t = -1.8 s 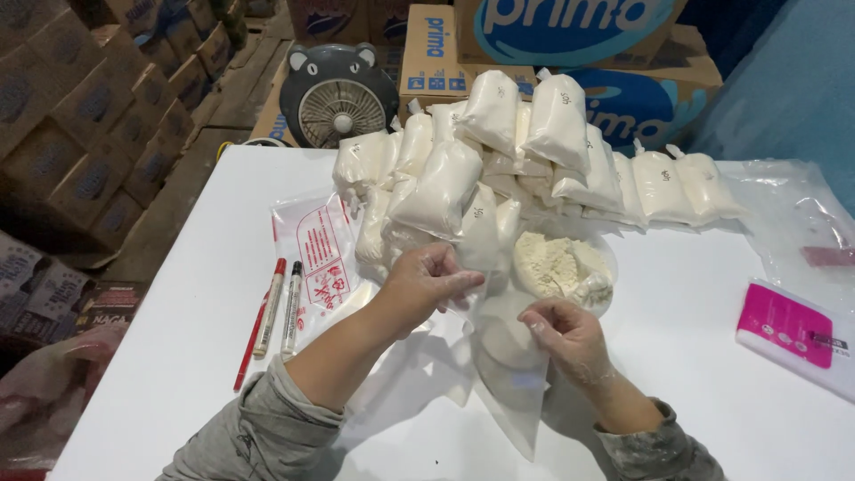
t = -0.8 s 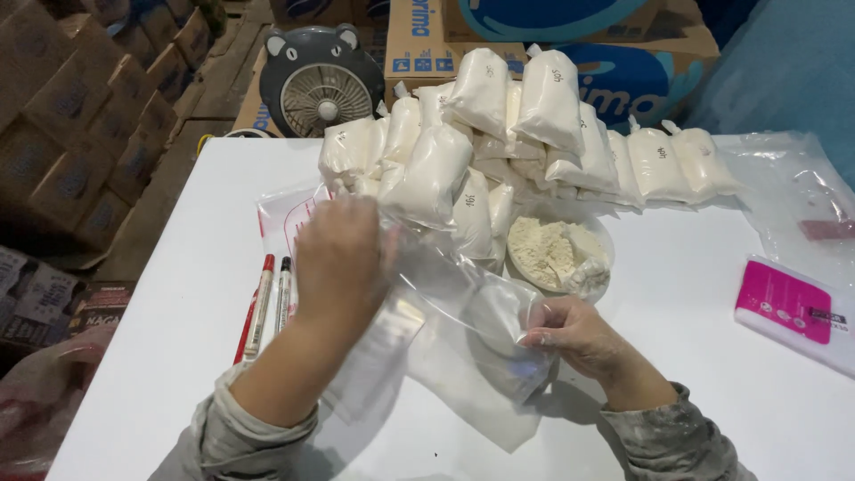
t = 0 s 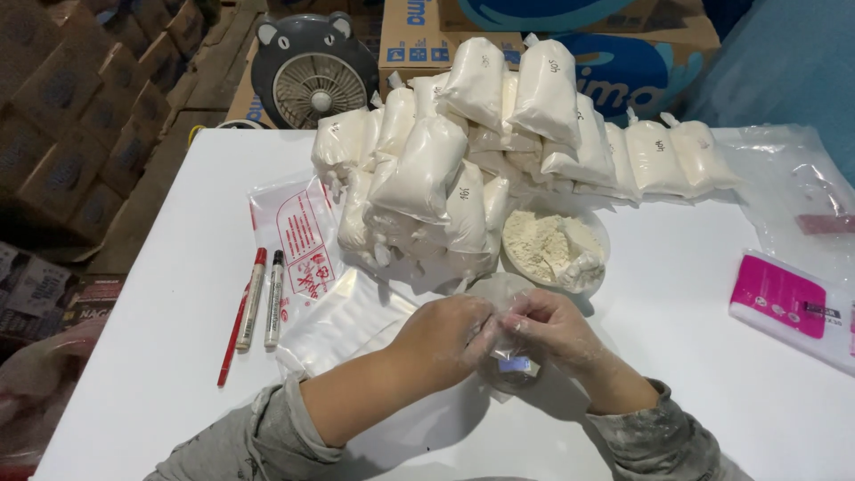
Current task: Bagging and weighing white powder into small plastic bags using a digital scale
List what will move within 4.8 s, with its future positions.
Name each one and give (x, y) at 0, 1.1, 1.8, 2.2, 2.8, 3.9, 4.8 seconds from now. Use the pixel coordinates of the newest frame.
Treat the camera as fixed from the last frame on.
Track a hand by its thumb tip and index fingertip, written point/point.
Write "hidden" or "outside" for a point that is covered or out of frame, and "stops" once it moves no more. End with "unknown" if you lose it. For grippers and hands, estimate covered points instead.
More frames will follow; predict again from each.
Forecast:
small clear plastic bag: (492, 350) (470, 360) (485, 350) (494, 338) (499, 352) (499, 324) (502, 317)
left hand: (500, 325)/(478, 340) (499, 305)/(505, 316) (499, 311)/(493, 312) (493, 304)/(493, 298) (521, 338)/(520, 338) (484, 311)/(488, 309) (482, 311)/(500, 291)
right hand: (508, 320)/(512, 325) (507, 323)/(509, 318) (499, 326)/(505, 313) (521, 298)/(516, 286) (509, 314)/(507, 289) (506, 335)/(510, 304) (512, 322)/(517, 304)

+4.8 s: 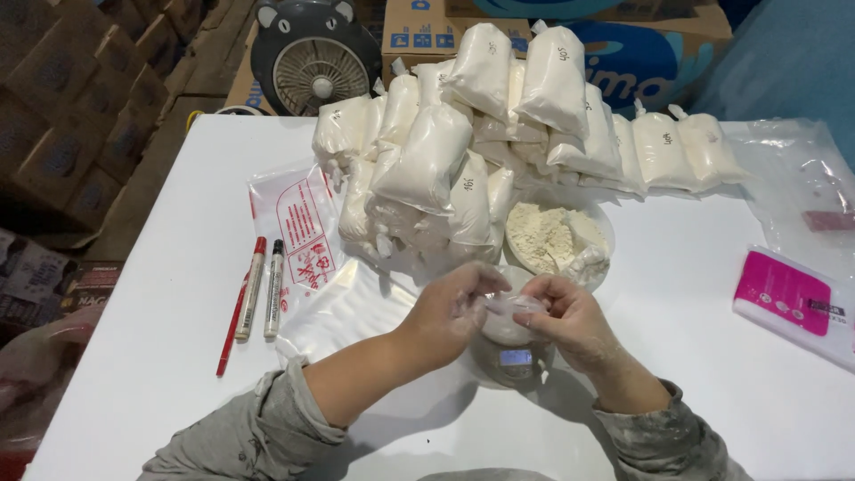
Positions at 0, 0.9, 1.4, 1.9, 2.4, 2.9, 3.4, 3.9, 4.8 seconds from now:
small clear plastic bag: (505, 310) (512, 299) (511, 301) (512, 304) (505, 296) (523, 298) (513, 293) (510, 291) (505, 308)
left hand: (484, 304)/(504, 283) (527, 352)/(499, 342) (483, 328)/(503, 275) (486, 311)/(501, 288) (483, 281)/(481, 273) (499, 320)/(501, 310) (493, 303)/(490, 301) (513, 318)/(498, 318) (500, 289)/(502, 280)
right hand: (514, 315)/(520, 297) (547, 290)/(550, 281) (546, 307)/(541, 300) (539, 311)/(534, 289) (544, 308)/(549, 291) (544, 312)/(544, 285) (508, 330)/(508, 320) (497, 314)/(510, 284) (564, 275)/(624, 222)

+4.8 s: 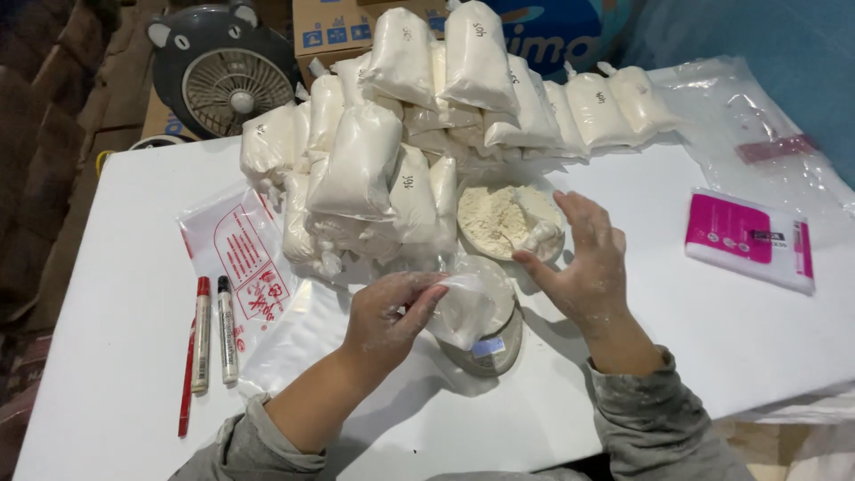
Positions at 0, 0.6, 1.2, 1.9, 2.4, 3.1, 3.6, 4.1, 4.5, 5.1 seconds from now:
small clear plastic bag: (457, 305) (497, 303) outside outside (738, 468) (748, 461) (739, 464) (773, 466) (775, 461) (758, 461)
clear plastic scoop: (541, 230) (526, 225) (821, 335) hidden hidden outside outside outside outside outside
left hand: (448, 287)/(449, 277) (494, 270)/(486, 268) outside outside (739, 453)/(731, 448) (738, 448)/(729, 438) (772, 453)/(747, 446) (767, 441)/(784, 412) (776, 450)/(791, 429) (749, 432)/(757, 419)
right hand: (512, 257)/(561, 194) (534, 250)/(513, 214) outside (844, 468)/(852, 458) outside/(781, 442) outside outside/(828, 454) outside outside/(751, 473) outside

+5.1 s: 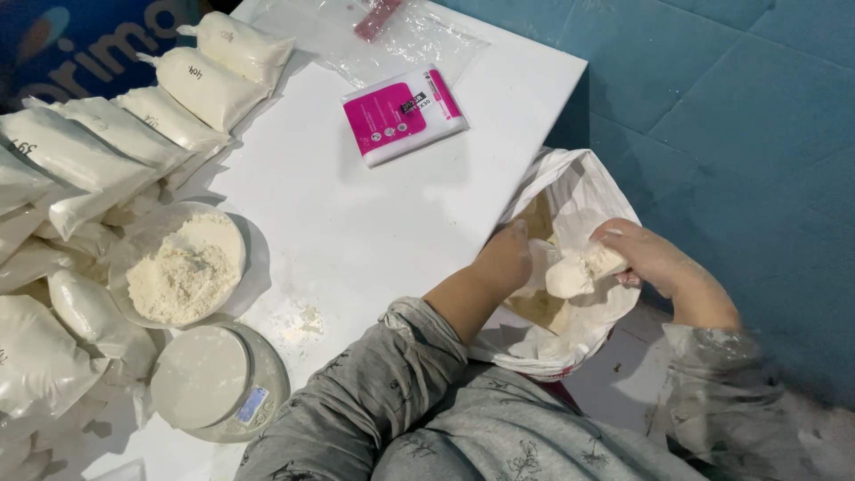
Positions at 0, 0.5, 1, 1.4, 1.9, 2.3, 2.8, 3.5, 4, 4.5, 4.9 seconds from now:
small clear plastic bag: (537, 265) (533, 267) (540, 262) (538, 252) (537, 253) (536, 261) (537, 259) (534, 254) (531, 281) (529, 291) (535, 272)
clear plastic scoop: (585, 267) (547, 246) (563, 259) hidden hidden hidden (586, 254) (547, 238) (568, 226) (549, 234) (537, 239)
left hand: (520, 250)/(521, 235) (524, 245)/(524, 238) (528, 234)/(531, 213) (535, 236)/(540, 216) (532, 236)/(537, 207) (530, 245)/(533, 230) (529, 242)/(536, 221) (541, 235)/(544, 219) (520, 270)/(517, 271) (525, 280)/(520, 291) (536, 262)/(533, 261)
right hand: (603, 234)/(595, 238) (543, 246)/(545, 225) (558, 263)/(571, 250) (539, 265)/(549, 245) (557, 255)/(555, 239) (539, 268)/(538, 259) (604, 226)/(601, 224) (552, 235)/(561, 220) (575, 210)/(589, 200) (531, 248)/(534, 247) (543, 224)/(548, 223)

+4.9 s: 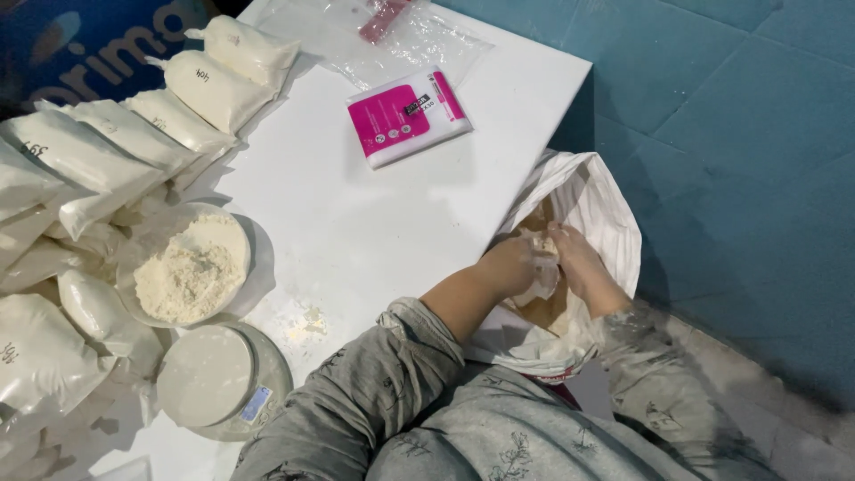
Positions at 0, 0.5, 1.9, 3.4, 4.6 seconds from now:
clear plastic scoop: (541, 243) (581, 256) (554, 222) (577, 260) (571, 271)
left hand: (541, 266)/(537, 265) (530, 253)/(527, 247) (526, 278)/(522, 281) (525, 277)/(523, 281) (533, 269)/(526, 274)
right hand: (547, 228)/(553, 227) (607, 223)/(601, 237) (548, 230)/(555, 231) (579, 232)/(575, 233) (582, 231)/(607, 196)

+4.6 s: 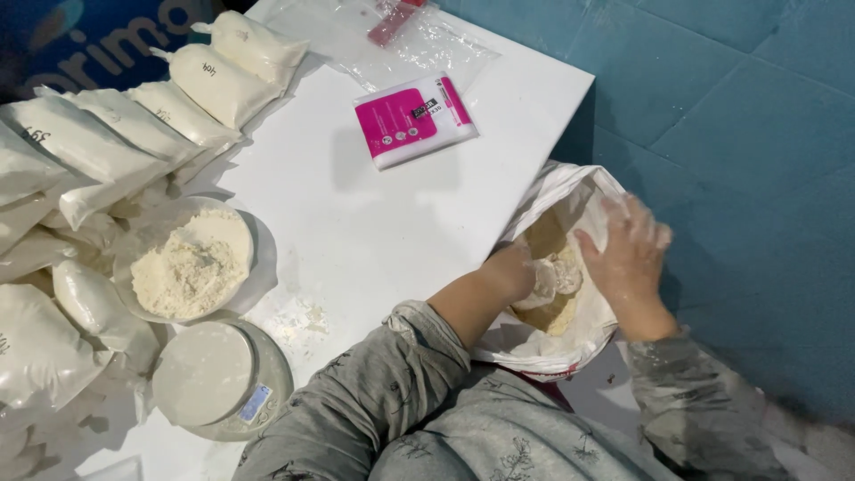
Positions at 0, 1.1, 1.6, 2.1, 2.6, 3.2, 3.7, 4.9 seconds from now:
clear plastic scoop: (566, 274) (566, 274) (581, 280) (596, 234) (585, 236) (584, 247) (562, 257) (577, 244)
large white sack of powder: (564, 270) (589, 246) (588, 266) stops
left hand: (528, 272)/(521, 277) (543, 289)/(524, 283) (532, 275)/(525, 282) (527, 270)/(523, 275) (533, 270)/(526, 278) (530, 265)/(523, 266) (530, 270)/(526, 265) (542, 267)/(533, 269)
right hand: (580, 235)/(606, 201) (610, 199)/(620, 195) (580, 296)/(579, 269) (588, 246)/(604, 220) (559, 236)/(583, 224) (610, 217)/(611, 222) (540, 254)/(553, 244) (607, 217)/(608, 217)

